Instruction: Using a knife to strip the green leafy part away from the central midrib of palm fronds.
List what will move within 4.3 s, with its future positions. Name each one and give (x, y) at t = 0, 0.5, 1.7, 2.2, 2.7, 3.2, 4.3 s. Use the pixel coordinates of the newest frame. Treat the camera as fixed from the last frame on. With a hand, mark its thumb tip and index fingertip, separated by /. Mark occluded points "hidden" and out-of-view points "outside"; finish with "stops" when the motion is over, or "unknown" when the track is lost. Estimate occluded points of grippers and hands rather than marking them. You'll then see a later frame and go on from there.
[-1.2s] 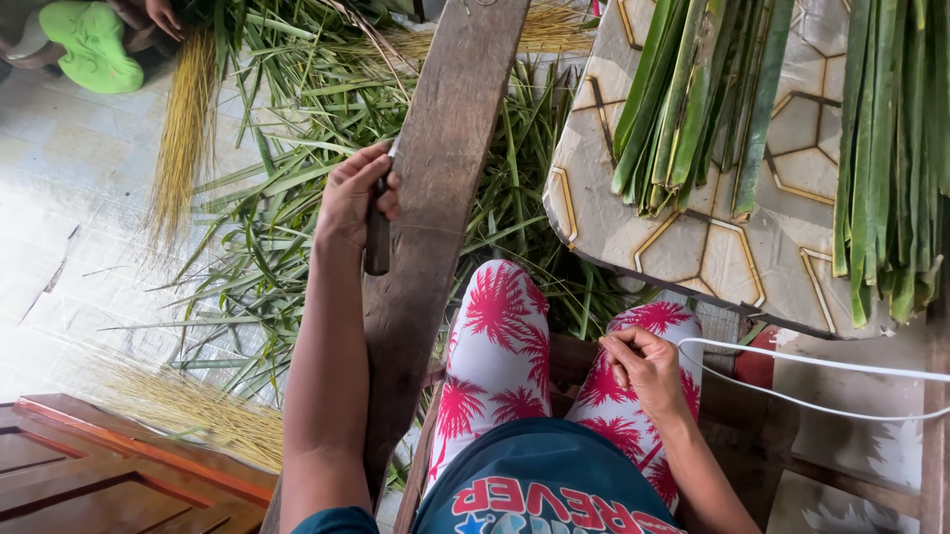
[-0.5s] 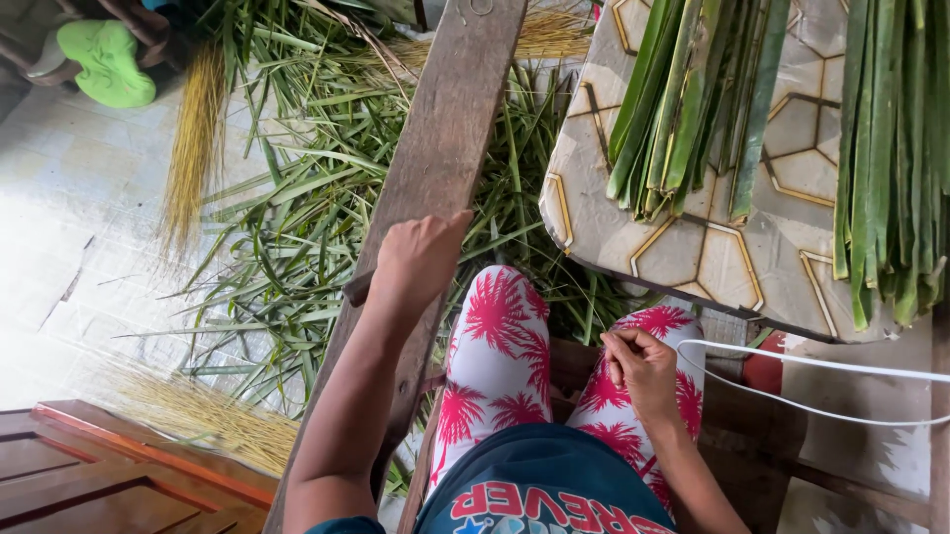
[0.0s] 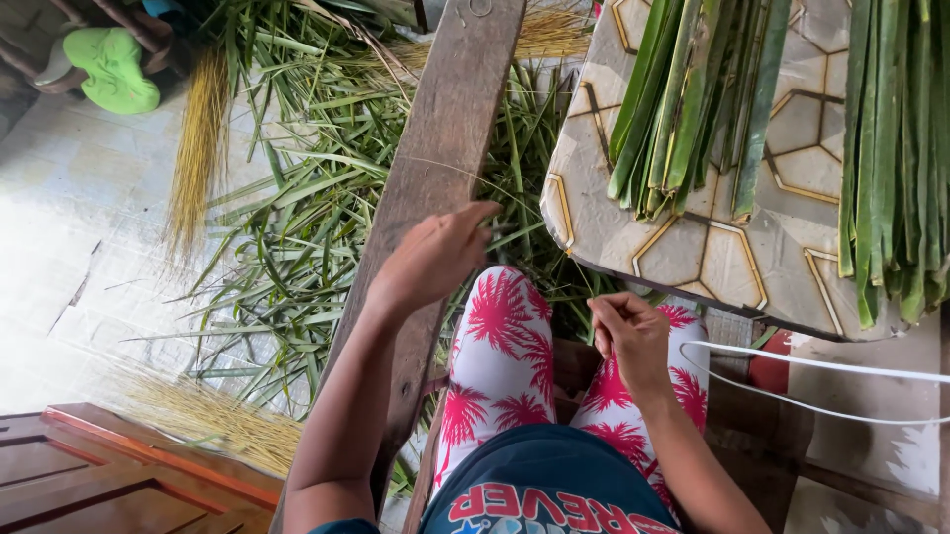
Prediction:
knife with dark wooden handle: (443, 289) (525, 297) (439, 242) (377, 212) (513, 296) (525, 298) (517, 291)
thin palm leaf midrib: (518, 205) (517, 144) (470, 177) (502, 291) (492, 272) (483, 278) (500, 138)
left hand: (487, 236)/(499, 208) (560, 268)/(581, 252) (458, 193)/(469, 180) (368, 162)/(373, 143) (549, 265)/(566, 256) (563, 265)/(575, 254) (548, 256)/(558, 243)
right hand: (594, 303)/(590, 309) (591, 272)/(587, 274) (586, 323)/(584, 330) (599, 354)/(599, 359) (594, 289)/(590, 291) (582, 277)/(579, 280) (577, 268)/(573, 267)

